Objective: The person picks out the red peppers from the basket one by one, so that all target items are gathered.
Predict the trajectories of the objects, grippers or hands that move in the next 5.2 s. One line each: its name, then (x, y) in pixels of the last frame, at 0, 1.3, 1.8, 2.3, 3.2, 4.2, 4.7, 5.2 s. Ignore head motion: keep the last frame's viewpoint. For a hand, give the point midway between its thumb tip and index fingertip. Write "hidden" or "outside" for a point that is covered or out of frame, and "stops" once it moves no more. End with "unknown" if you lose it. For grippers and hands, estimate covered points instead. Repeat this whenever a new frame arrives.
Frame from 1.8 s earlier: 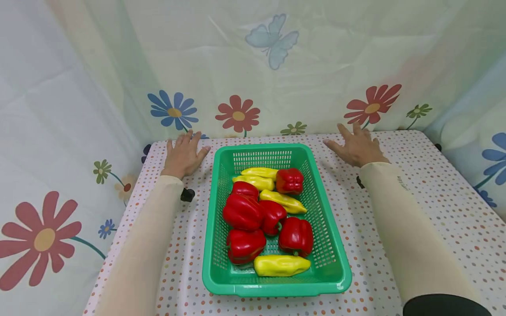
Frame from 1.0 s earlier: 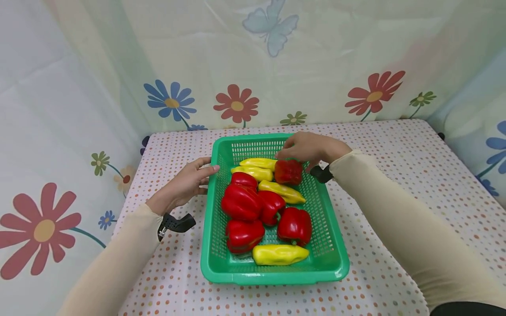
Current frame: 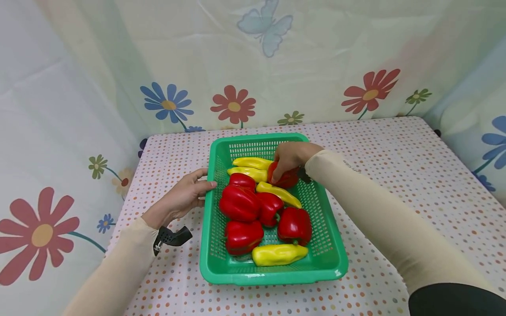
red bell pepper: (284, 175) (293, 149) (306, 141) (325, 135) (337, 143) (335, 148) stops
right hand: (287, 174) (299, 143) (316, 133) (337, 126) (353, 133) (350, 138) (351, 141) unknown

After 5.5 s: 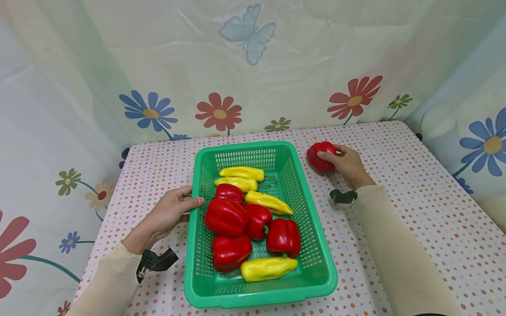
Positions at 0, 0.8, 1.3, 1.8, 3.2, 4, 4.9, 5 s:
red bell pepper: (226, 217) (226, 217) (226, 217) (226, 217) (226, 217) (223, 218) (233, 207) (236, 203)

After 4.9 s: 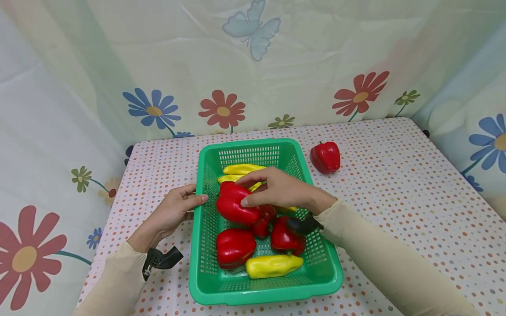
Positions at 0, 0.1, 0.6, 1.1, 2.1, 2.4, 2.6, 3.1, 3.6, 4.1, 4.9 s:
red bell pepper: (237, 205) (240, 201) (258, 191) (272, 176) (301, 154) (309, 149) (316, 145) (336, 140) (348, 138) (353, 142) (352, 149)
right hand: (250, 195) (253, 192) (270, 182) (286, 168) (318, 145) (327, 140) (335, 136) (353, 130) (366, 129) (371, 132) (370, 140)

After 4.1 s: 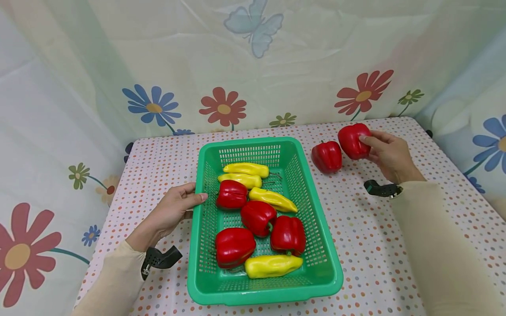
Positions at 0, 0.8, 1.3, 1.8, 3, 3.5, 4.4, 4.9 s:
right hand: (374, 132) (373, 140) (372, 140) (373, 140) (373, 143) (380, 140) (309, 150) (268, 201)

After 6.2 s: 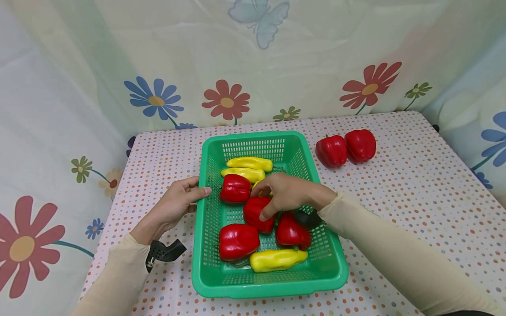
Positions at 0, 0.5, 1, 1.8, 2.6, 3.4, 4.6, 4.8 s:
red bell pepper: (260, 213) (263, 202) (279, 187) (295, 183) (262, 211) (257, 214) (276, 187) (282, 185)
right hand: (267, 208) (273, 194) (293, 178) (321, 160) (277, 192) (266, 211) (291, 179) (299, 177)

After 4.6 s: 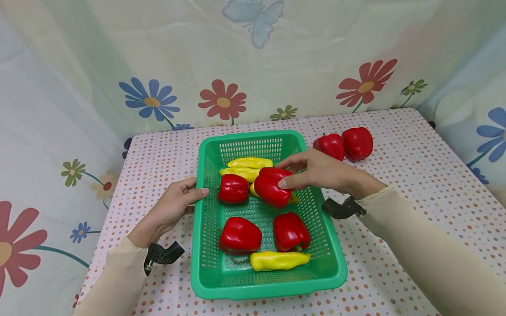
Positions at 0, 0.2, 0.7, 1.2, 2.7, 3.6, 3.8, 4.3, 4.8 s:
red bell pepper: (274, 187) (280, 184) (299, 172) (322, 164) (348, 173) (346, 179) stops
right hand: (289, 178) (297, 176) (318, 165) (346, 157) (367, 170) (365, 174) stops

